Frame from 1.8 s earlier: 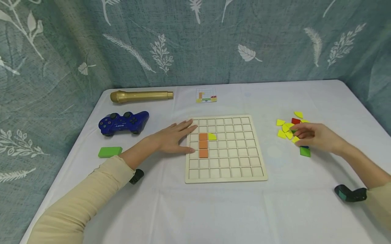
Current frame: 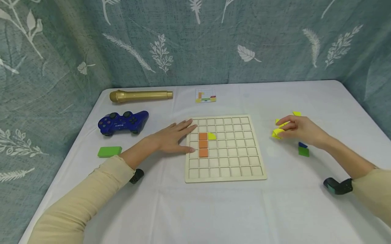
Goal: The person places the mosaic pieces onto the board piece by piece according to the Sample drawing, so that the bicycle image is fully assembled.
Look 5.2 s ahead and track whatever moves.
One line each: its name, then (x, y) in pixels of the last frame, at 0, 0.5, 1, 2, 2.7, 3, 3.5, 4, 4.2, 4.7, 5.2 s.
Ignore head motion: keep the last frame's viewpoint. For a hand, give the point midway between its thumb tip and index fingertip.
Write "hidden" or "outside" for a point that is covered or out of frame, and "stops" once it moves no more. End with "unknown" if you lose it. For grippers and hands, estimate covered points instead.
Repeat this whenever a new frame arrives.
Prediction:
yellow quarter-circle mosaic piece: (278, 132) (246, 136) (222, 146) (195, 161) stops
right hand: (267, 130) (236, 135) (213, 144) (186, 160) (185, 161) (185, 158) (181, 153) (182, 156) (184, 151) (211, 134) (244, 117)

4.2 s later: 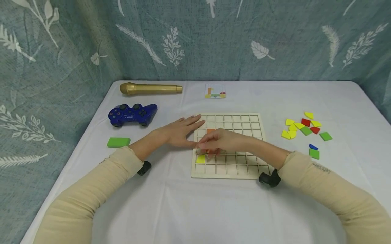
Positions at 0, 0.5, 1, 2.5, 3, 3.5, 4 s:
yellow quarter-circle mosaic piece: (293, 135) (293, 135) (293, 135) (293, 135) (294, 138) (294, 136) (280, 139)
right hand: (192, 147) (219, 131) (255, 115) (282, 126) (280, 134) (280, 134) (269, 137)

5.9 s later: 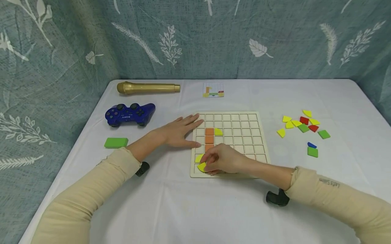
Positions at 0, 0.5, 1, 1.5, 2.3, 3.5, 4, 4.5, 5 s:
right hand: (195, 166) (195, 166) (195, 167) (193, 167) (196, 163) (269, 120) (275, 121) (269, 127) (267, 128)

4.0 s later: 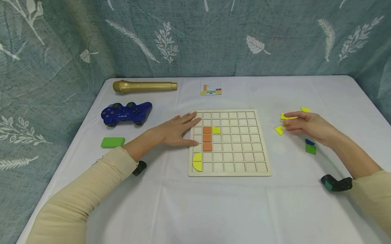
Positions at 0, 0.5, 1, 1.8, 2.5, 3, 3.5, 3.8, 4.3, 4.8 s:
yellow quarter-circle mosaic piece: (280, 130) (278, 129) (278, 127) (256, 131) (225, 149) (212, 154) (207, 156) stops
right hand: (273, 119) (267, 125) (265, 126) (246, 131) (217, 148) (204, 153) (199, 155) (198, 152) (209, 145) (247, 119)

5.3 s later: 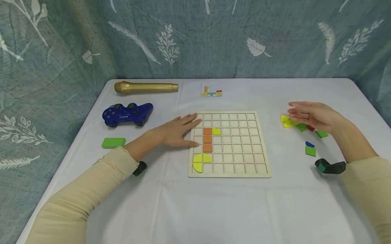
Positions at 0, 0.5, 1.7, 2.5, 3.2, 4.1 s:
yellow quarter-circle mosaic piece: (312, 121) (312, 121) (314, 117) (320, 117) (282, 129) (243, 149)

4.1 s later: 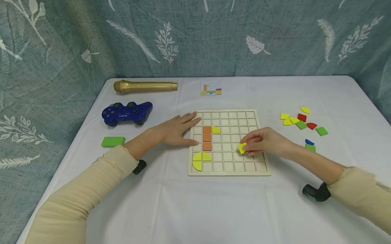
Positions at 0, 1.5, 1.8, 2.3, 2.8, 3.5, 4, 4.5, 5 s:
yellow quarter-circle mosaic piece: (243, 148) (209, 165) stops
right hand: (234, 145) (201, 164) (201, 163) (201, 160) (199, 159) (208, 151) (241, 137) (280, 129) (301, 130)

